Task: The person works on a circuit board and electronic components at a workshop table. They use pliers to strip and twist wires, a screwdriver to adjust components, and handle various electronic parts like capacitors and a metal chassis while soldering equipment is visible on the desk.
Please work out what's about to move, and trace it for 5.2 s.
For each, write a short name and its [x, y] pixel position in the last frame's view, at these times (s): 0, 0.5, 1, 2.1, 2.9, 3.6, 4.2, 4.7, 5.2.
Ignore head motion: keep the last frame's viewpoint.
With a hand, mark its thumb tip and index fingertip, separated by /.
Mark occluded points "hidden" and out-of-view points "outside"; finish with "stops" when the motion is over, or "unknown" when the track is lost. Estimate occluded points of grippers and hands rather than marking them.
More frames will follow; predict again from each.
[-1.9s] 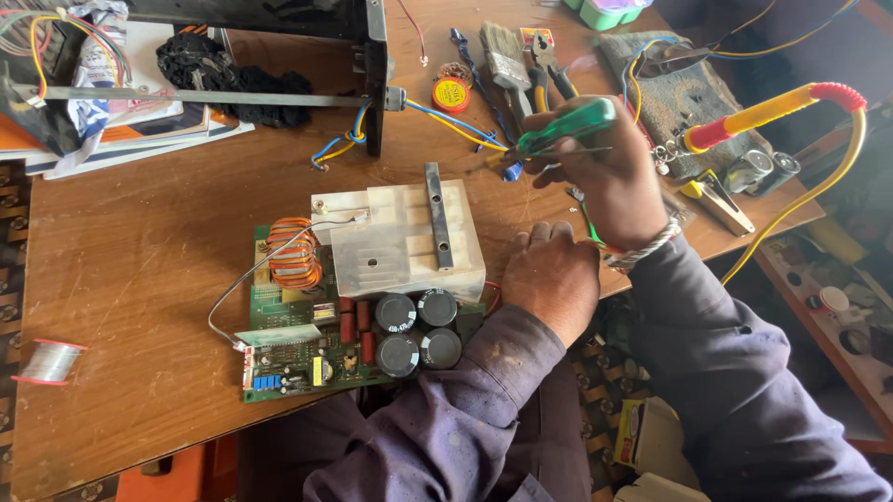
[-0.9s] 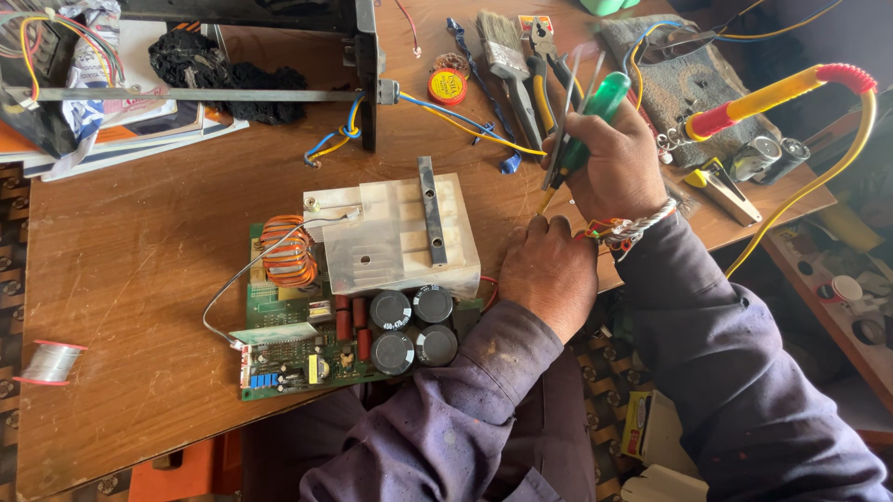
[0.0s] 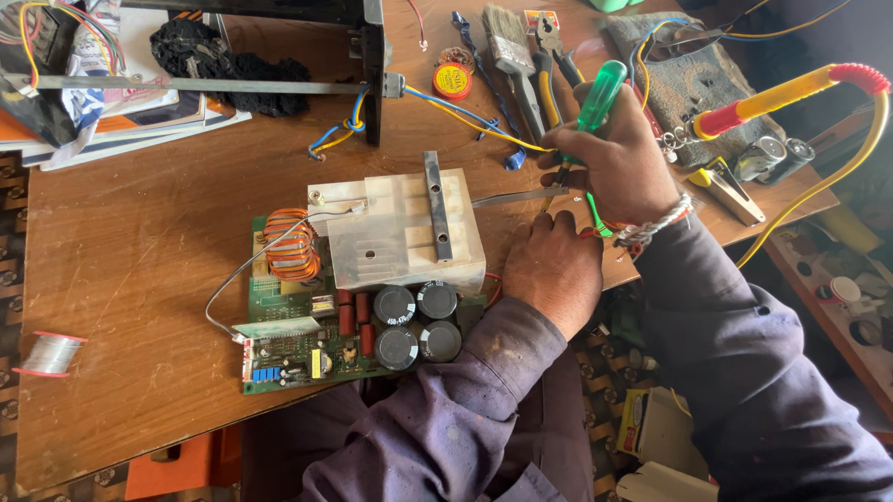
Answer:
green-handled screwdriver: [599, 100] [594, 112] [543, 120] [715, 248] [645, 308] [677, 328] [559, 442] [589, 463] [593, 467]
metal tweezers: [519, 197] [504, 188] [521, 186] [529, 180] stops
left hand: [586, 258]/[583, 258] [592, 249]/[582, 255] [586, 248]/[579, 256] [586, 256]/[584, 255] [583, 259]/[593, 257] [633, 310]/[678, 254] [546, 455]/[537, 416] [567, 451]/[566, 431] [597, 468]/[589, 449]
right hand: [565, 134]/[583, 99] [540, 188]/[567, 120] [534, 169]/[563, 132] [718, 301]/[679, 286] [656, 352]/[616, 354] [678, 379]/[632, 371] outside/[762, 493] outside outside/[742, 499]

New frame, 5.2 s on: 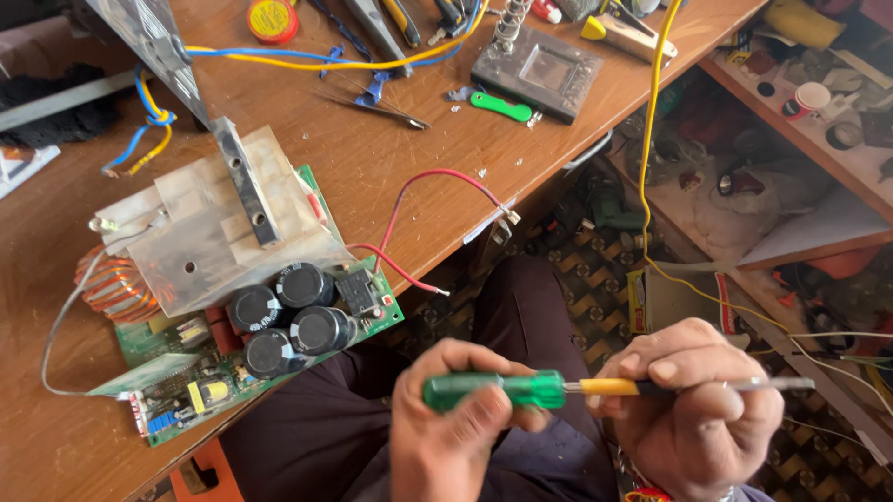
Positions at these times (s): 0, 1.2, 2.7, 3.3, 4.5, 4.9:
green-handled screwdriver: [500, 390] [522, 420] [634, 238] [571, 168] [471, 140] [476, 135]
red wire with metal terminal: [435, 173] [435, 173] [435, 173] [498, 201] [461, 184] [385, 218]
left hand: [496, 392]/[502, 371] [524, 454]/[508, 410] [533, 352]/[538, 293] [483, 199]/[489, 191] [451, 169]/[458, 145] [443, 161]/[454, 138]
right hand: [728, 409]/[661, 370] [724, 386]/[649, 381] [573, 263]/[574, 242] [503, 218]/[518, 195] [472, 176]/[491, 158] [472, 176]/[490, 158]

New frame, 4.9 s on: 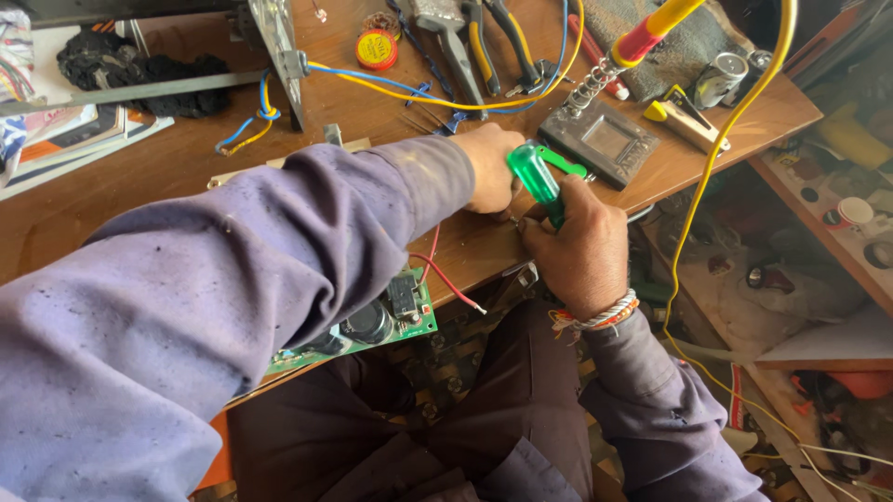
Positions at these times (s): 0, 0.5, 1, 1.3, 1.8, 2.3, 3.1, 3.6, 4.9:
green-handled screwdriver: [537, 181] [533, 188] [727, 184] [666, 153] [633, 134] [626, 135] [627, 116] [675, 116] [689, 143]
red wire with metal terminal: [435, 240] [441, 219] [441, 237] [435, 247] [435, 244] [433, 245] [439, 241] [435, 241] [434, 250]
left hand: [499, 197]/[512, 177] [493, 217]/[489, 203] [498, 219]/[492, 199] [488, 216]/[484, 203] [486, 225]/[482, 209] [491, 224]/[485, 209] [497, 221]/[486, 206] [493, 215]/[490, 199] [503, 213]/[500, 186]
right hand: [525, 218]/[546, 205] [525, 221]/[547, 207] [629, 209]/[619, 206] [651, 176]/[606, 186] [629, 157]/[577, 175] [617, 157]/[571, 179] [608, 129]/[570, 162] [650, 140]/[615, 149] [621, 161]/[629, 167]

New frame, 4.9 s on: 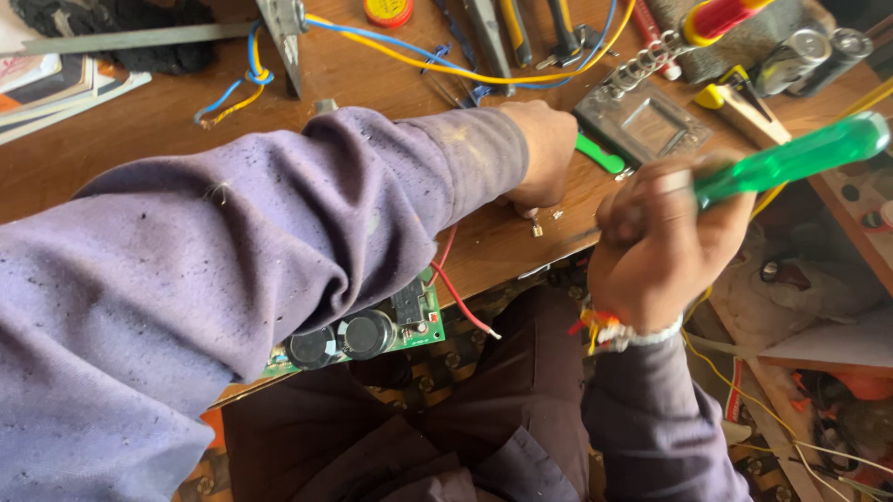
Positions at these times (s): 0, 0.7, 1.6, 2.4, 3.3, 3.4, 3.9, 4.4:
green-handled screwdriver: [781, 163] [588, 213] [697, 193] [759, 149] [762, 165] [773, 185] [753, 208] [753, 189]
red wire with metal terminal: [449, 243] [463, 226] [459, 233] [458, 233] [455, 233] [453, 235] [464, 229] [471, 232]
left hand: [531, 210]/[530, 177] [523, 214]/[532, 208] [523, 215]/[542, 221] stops
right hand: [691, 175]/[696, 181] [551, 238]/[578, 233] [622, 227]/[636, 222] [741, 166]/[684, 154] [740, 185]/[684, 181] [744, 200]/[686, 193] [740, 217]/[667, 208] [744, 197]/[677, 196]

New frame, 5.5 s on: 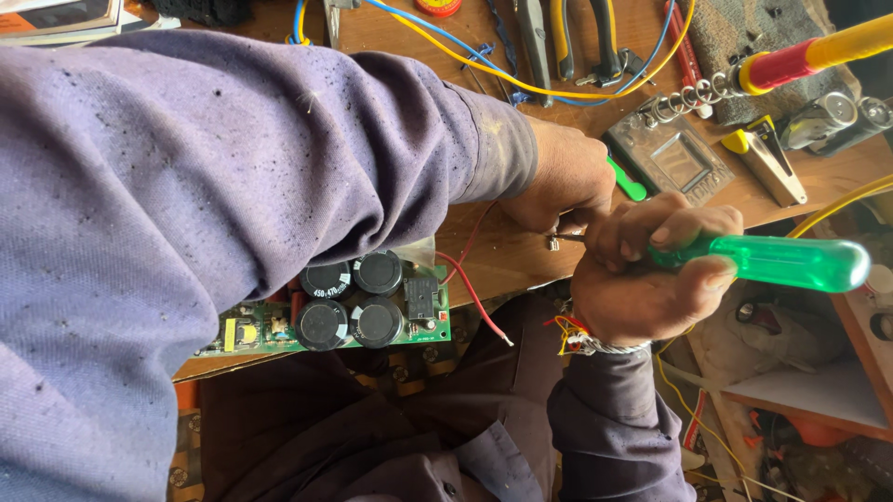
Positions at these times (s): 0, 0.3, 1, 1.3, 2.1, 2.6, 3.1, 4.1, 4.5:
green-handled screwdriver: [760, 259] [800, 267] [586, 236] [585, 235] [601, 232] [596, 239] [814, 315] [725, 245] [669, 250]
red wire with metal terminal: [476, 226] [484, 216] [463, 224] [471, 218] [549, 233] [548, 238] [547, 244] stops
left hand: [540, 223]/[560, 222] [540, 222]/[559, 219] [544, 221]/[553, 211] [535, 216]/[540, 215] [523, 228]/[526, 214] [527, 244]/[524, 240] [524, 240]/[514, 240] [525, 240]/[518, 241] [523, 235]/[526, 238]
right hand: [737, 275]/[665, 240] [689, 260]/[686, 247] [558, 242]/[598, 257] [559, 240]/[596, 257] [562, 246]/[591, 253] [558, 247]/[585, 249] [729, 296]/[709, 278] [665, 255]/[640, 228] [616, 269]/[591, 248]

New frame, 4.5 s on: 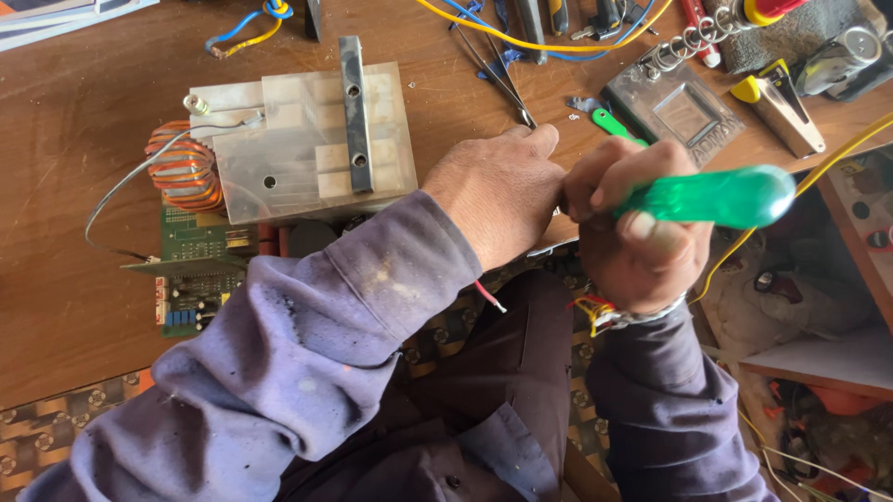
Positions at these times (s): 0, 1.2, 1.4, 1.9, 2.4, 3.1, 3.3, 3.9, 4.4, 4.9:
green-handled screwdriver: [698, 198] [594, 205] [597, 203] [593, 197] [598, 199] [557, 278] [559, 284] [580, 264] [581, 263] [609, 254]
red wire with metal terminal: [557, 211] hidden hidden hidden hidden hidden [504, 153] stops
left hand: [537, 201]/[540, 205] [553, 190]/[536, 198] [550, 195]/[534, 199] [546, 197]/[532, 197] [544, 206]/[525, 206] [535, 212]/[521, 211] [548, 208]/[553, 170] [534, 362]/[533, 259] [529, 308]/[551, 215] [536, 294]/[552, 217]
right hand: [642, 222]/[612, 205] [564, 199]/[604, 216] [561, 202]/[604, 218] [562, 203]/[606, 216] [573, 202]/[605, 216] [581, 265]/[582, 236] [584, 273]/[583, 240] [578, 270]/[584, 231] [581, 274]/[598, 214] [585, 270]/[601, 223]

